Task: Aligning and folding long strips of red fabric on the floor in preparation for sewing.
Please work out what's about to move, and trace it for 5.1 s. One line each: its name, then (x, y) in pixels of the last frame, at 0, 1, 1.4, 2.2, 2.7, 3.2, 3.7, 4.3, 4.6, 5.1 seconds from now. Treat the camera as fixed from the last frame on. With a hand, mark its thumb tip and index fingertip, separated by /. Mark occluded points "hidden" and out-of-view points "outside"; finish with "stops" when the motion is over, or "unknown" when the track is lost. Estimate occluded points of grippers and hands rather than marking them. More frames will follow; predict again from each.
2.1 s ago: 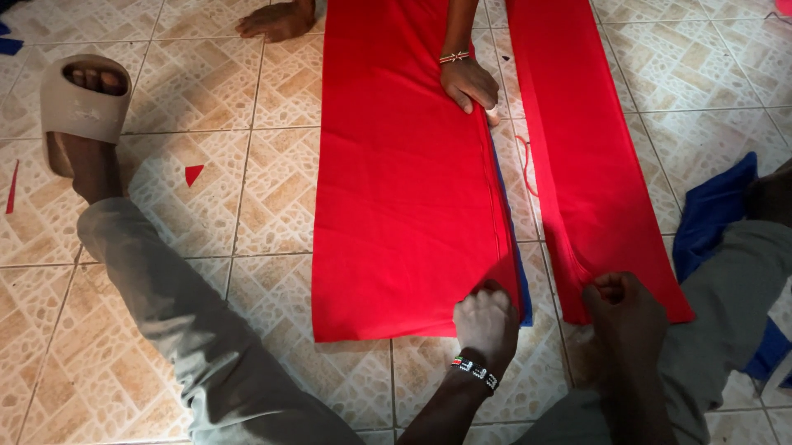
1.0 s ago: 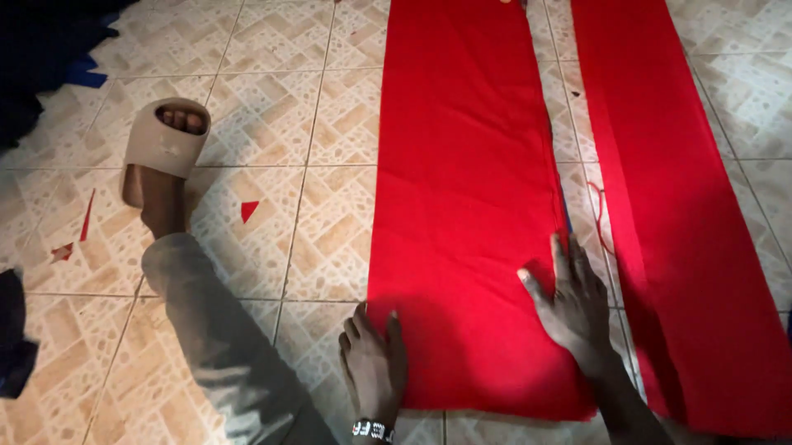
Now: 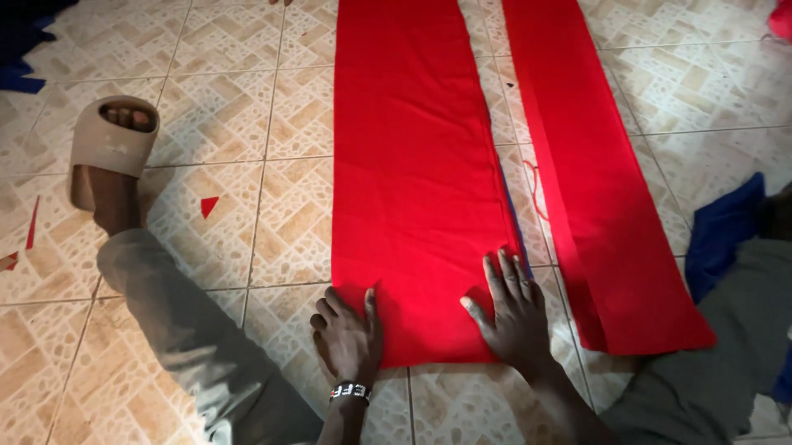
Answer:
red fabric strip: (590, 173) (592, 165) (593, 164) (543, 159) (424, 160) (419, 169) (431, 177) (410, 190) stops
left hand: (373, 292)/(335, 297) (377, 309)/(343, 308) (380, 315)/(343, 313) (399, 307)/(366, 287) (456, 304)/(454, 297) (438, 274)/(420, 283) (431, 307)/(419, 315) (388, 346)/(392, 336) (349, 343)/(359, 355) (338, 341)/(341, 348)
right hand: (464, 304)/(489, 257) (630, 314)/(646, 301) (617, 311)/(648, 296) (648, 305)/(650, 299) (477, 329)/(472, 315) (454, 345)/(449, 310) (456, 335)/(451, 330) (466, 341)/(482, 316) (511, 328)/(524, 309) (515, 329)/(525, 310)

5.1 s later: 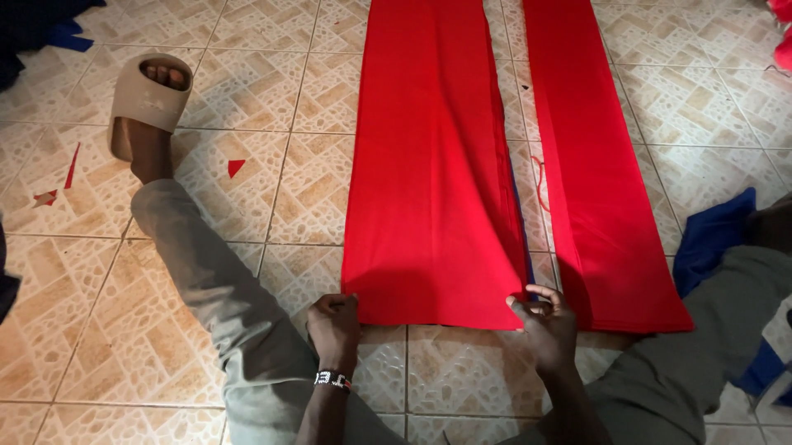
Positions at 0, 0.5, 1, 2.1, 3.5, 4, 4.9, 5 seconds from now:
red fabric strip: (592, 163) (592, 163) (592, 163) (592, 163) (605, 118) (585, 127) (594, 92) (581, 86)
left hand: (352, 297)/(354, 304) (345, 298)/(345, 304) (343, 300)/(343, 306) (339, 301)/(334, 299) (565, 239)/(557, 228) (556, 262)/(553, 256) (547, 230)/(552, 225) (532, 197)/(530, 181)
right hand: (515, 303)/(526, 288) (506, 305)/(519, 291) (505, 306)/(518, 293) (585, 301)/(611, 287) (596, 294)/(623, 301) (575, 265)/(606, 288) (596, 242)/(598, 231) (567, 246)/(570, 245)

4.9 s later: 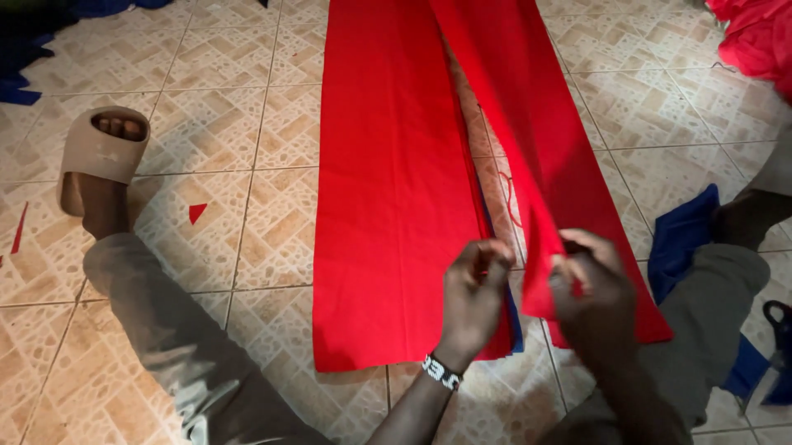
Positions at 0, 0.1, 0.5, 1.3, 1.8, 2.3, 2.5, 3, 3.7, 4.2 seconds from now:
red fabric strip: (514, 142) (498, 140) (440, 150) (416, 174) (387, 176) (391, 184) (391, 184) (387, 187) (384, 191) (383, 193)
left hand: (506, 262)/(510, 257) (487, 230)/(486, 211) (456, 254)/(456, 269) (378, 297)/(382, 314) (315, 309)/(326, 311) (334, 319)/(338, 324) (331, 321)/(335, 327) (321, 320)/(326, 329) (311, 322)/(317, 329) (313, 333)/(316, 341)
right hand: (557, 271)/(558, 260) (527, 278)/(530, 276) (452, 308)/(461, 305) (491, 272)/(484, 268) (485, 304)/(475, 292) (493, 293)/(488, 295) (503, 296)/(498, 297) (500, 298)/(499, 300) (488, 308)/(491, 318) (484, 318)/(491, 325)

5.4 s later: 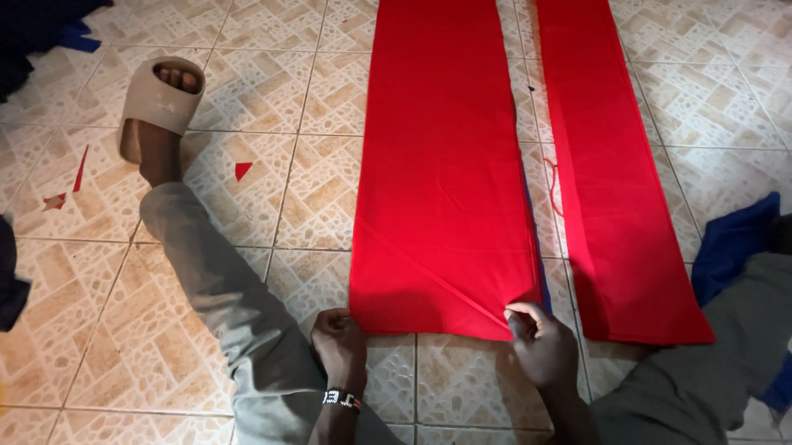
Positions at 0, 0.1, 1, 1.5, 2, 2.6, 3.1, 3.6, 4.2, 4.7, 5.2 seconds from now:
red fabric strip: (441, 167) (442, 167) (447, 174) (449, 180) (447, 181) (442, 180) (431, 184) (431, 184) hidden hidden hidden
red fabric strip: (606, 171) (606, 171) (615, 176) (617, 181) (601, 176) (588, 167) (540, 136) (441, 143) (436, 163) (437, 170) (439, 171)
left hand: (349, 323)/(352, 316) (352, 322)/(352, 318) (358, 311)/(356, 315) (357, 313)/(360, 314) (357, 315)/(359, 313) (359, 314)/(360, 313) (421, 296)/(415, 280) (441, 248)/(437, 266) (373, 282)/(372, 283) (351, 307)/(351, 306) (351, 311)/(353, 316)
right hand: (510, 321)/(512, 310) (527, 318)/(527, 306) (622, 314)/(629, 321) (618, 311)/(629, 312) (593, 305)/(628, 302) (608, 293)/(624, 289) (570, 285)/(576, 295) (459, 290)/(457, 250) (506, 282)/(507, 275) (524, 303)/(536, 284) (527, 305)/(537, 287)

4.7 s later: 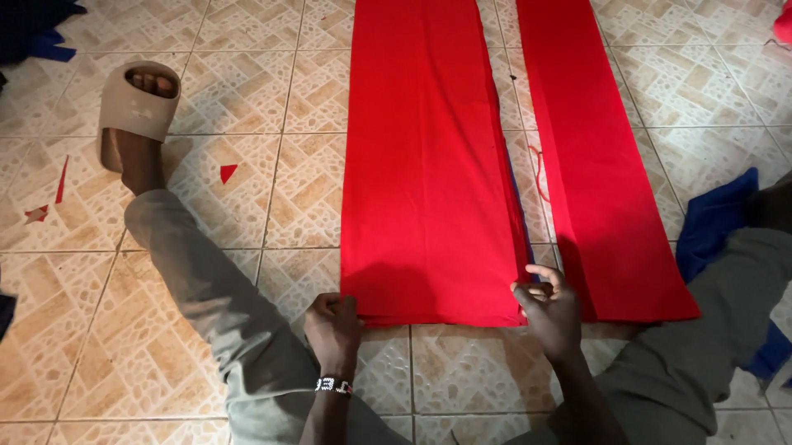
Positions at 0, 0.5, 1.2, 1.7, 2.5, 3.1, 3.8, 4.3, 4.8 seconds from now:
left hand: (348, 303)/(348, 301) (348, 307)/(350, 312) (345, 307)/(348, 310) (346, 309)/(345, 309) (343, 306)/(344, 309) (345, 304)/(345, 308) (413, 327)/(400, 298) (407, 314)/(404, 310) (405, 319)/(401, 321)
right hand: (518, 290)/(529, 271) (521, 292)/(530, 274) (518, 294)/(527, 275) (513, 288)/(525, 278) (516, 294)/(522, 280) (512, 290)/(519, 283) (461, 318)/(461, 295) (463, 316)/(463, 306) (458, 322)/(466, 312)

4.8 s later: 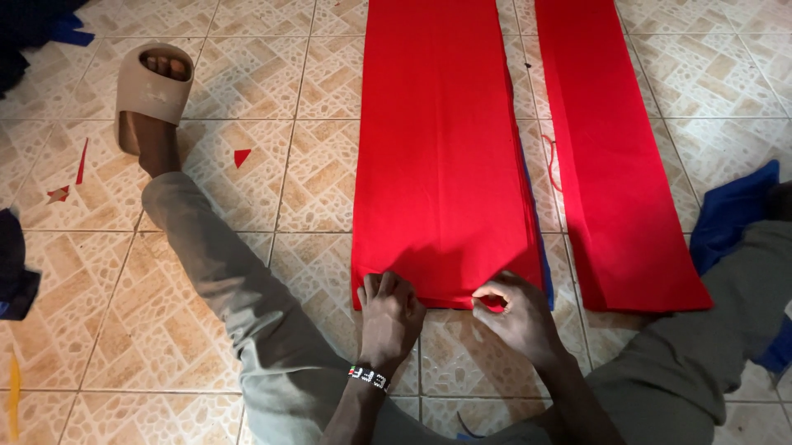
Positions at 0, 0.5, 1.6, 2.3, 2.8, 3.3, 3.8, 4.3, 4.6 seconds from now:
red fabric strip: (609, 155) (609, 155) (609, 155) (611, 162) (612, 164) (612, 152) (613, 146) (605, 119) (603, 116)
left hand: (415, 303)/(411, 305) (418, 307)/(411, 311) (414, 320)/(408, 321) (418, 308)/(405, 322) (419, 309)/(406, 324) (421, 307)/(408, 321) (423, 306)/(409, 319) (432, 310)/(420, 322) (432, 306)/(420, 318)
right hand: (468, 307)/(475, 297) (469, 309)/(476, 302) (571, 284)/(593, 262) (606, 286)/(620, 279) (610, 285)/(621, 285) (623, 274)/(635, 279) (625, 272)/(645, 277) (639, 267)/(640, 268) (675, 256)/(672, 256)

